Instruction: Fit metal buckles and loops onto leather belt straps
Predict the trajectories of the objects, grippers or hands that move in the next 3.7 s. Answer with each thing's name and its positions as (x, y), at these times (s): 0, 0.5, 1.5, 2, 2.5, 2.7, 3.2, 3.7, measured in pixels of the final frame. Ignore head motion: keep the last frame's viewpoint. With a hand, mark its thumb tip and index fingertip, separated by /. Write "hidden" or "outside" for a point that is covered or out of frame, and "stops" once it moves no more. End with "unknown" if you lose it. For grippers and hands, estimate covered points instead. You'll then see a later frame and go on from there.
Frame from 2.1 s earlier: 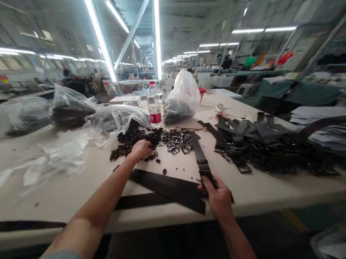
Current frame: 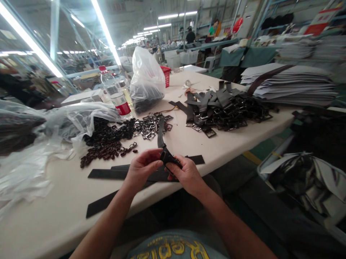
black leather strap with buckle: (163, 145) (162, 146) (159, 147) (156, 159) (114, 135) (135, 148) (148, 155) (149, 154)
left hand: (163, 163)/(161, 153) (167, 166)/(166, 160) (160, 171)/(166, 159) (146, 148)/(158, 150) (163, 159)/(169, 158) (160, 163)/(166, 159) (157, 163)/(165, 164) (158, 167)/(168, 160)
right hand: (166, 164)/(167, 168) (165, 168)/(165, 169) (163, 169)/(161, 170) (165, 172)/(166, 176) (163, 167)/(162, 168) (163, 167)/(162, 169) (161, 174)/(158, 175) (163, 172)/(167, 180)

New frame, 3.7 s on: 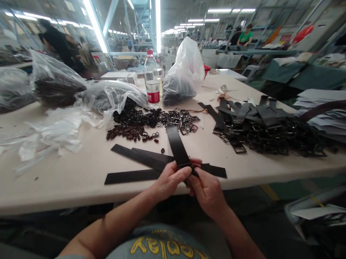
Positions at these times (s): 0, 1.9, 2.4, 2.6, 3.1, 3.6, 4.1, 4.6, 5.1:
black leather strap: (149, 160) (149, 160) (149, 160) (148, 161) (144, 162) (168, 178) (175, 182) (170, 180) (186, 224)

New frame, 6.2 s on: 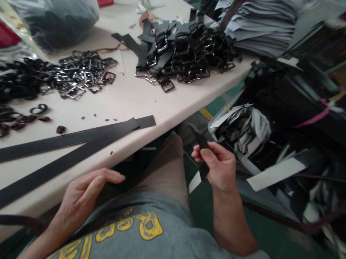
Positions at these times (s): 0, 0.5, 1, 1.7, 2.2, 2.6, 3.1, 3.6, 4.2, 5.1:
black leather strap: (203, 155) outside hidden hidden hidden hidden hidden hidden hidden hidden
small black belt loop: hidden hidden hidden hidden outside (11, 110) (7, 94) (16, 138) (40, 176) hidden

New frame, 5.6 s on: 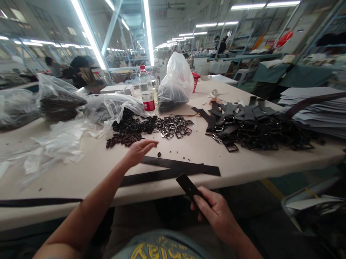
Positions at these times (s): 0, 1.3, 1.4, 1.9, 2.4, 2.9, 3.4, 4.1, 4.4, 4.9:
black leather strap: (194, 194) (198, 190) (198, 189) (198, 187) (197, 188) (197, 178) (189, 184) (198, 192) (195, 184) (190, 179)
metal belt buckle: hidden hidden hidden hidden hidden (170, 141) (178, 160) (194, 180) (193, 182) (191, 181)
left hand: (154, 145)/(157, 144) (149, 138)/(150, 137) (149, 137)/(150, 137) (160, 135)/(162, 135) (170, 135)/(169, 138) (172, 137)/(170, 138) (176, 156)/(177, 157) (187, 174)/(191, 176) (192, 173)/(189, 158) (189, 171)/(184, 168)
right hand: (193, 196)/(192, 204) (197, 184)/(193, 192) (197, 183)/(194, 192) (197, 181)/(193, 189) (197, 184)/(192, 193) (198, 176)/(195, 186) (191, 184)/(186, 193) (198, 186)/(190, 193) (196, 184)/(192, 192) (190, 186)/(188, 190)

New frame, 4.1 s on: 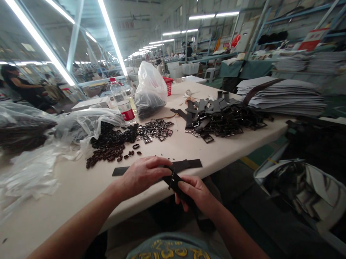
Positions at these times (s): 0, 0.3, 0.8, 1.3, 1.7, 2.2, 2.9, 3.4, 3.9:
black leather strap: (178, 187) (176, 181) (171, 177) (174, 176) (172, 178) hidden hidden (203, 154) (168, 156)
left hand: (165, 174)/(170, 175) (171, 171)/(167, 158) (168, 170)/(165, 168) (172, 174)/(173, 174) (171, 175)/(171, 175) unknown

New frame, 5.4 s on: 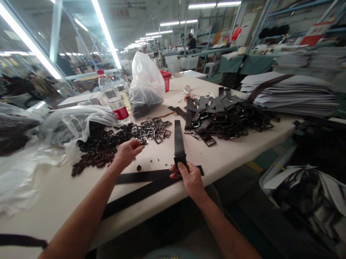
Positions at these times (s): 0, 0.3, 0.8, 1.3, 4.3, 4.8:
black leather strap: (180, 147) (180, 146) (173, 151) (174, 155) (168, 155) (174, 156)
small black belt loop: (180, 154) (181, 154) (173, 162) (174, 165) hidden (174, 168)
small black belt loop: (143, 145) (156, 152) (164, 166) (169, 172) hidden hidden
left hand: (143, 147)/(141, 148) (156, 153)/(155, 152) (168, 166)/(166, 165) (169, 174)/(170, 170) (177, 187)/(174, 173) (174, 190)/(173, 177)
right hand: (179, 162)/(174, 168) (179, 162)/(175, 167) (169, 174)/(169, 178) (172, 177)/(172, 184) unknown

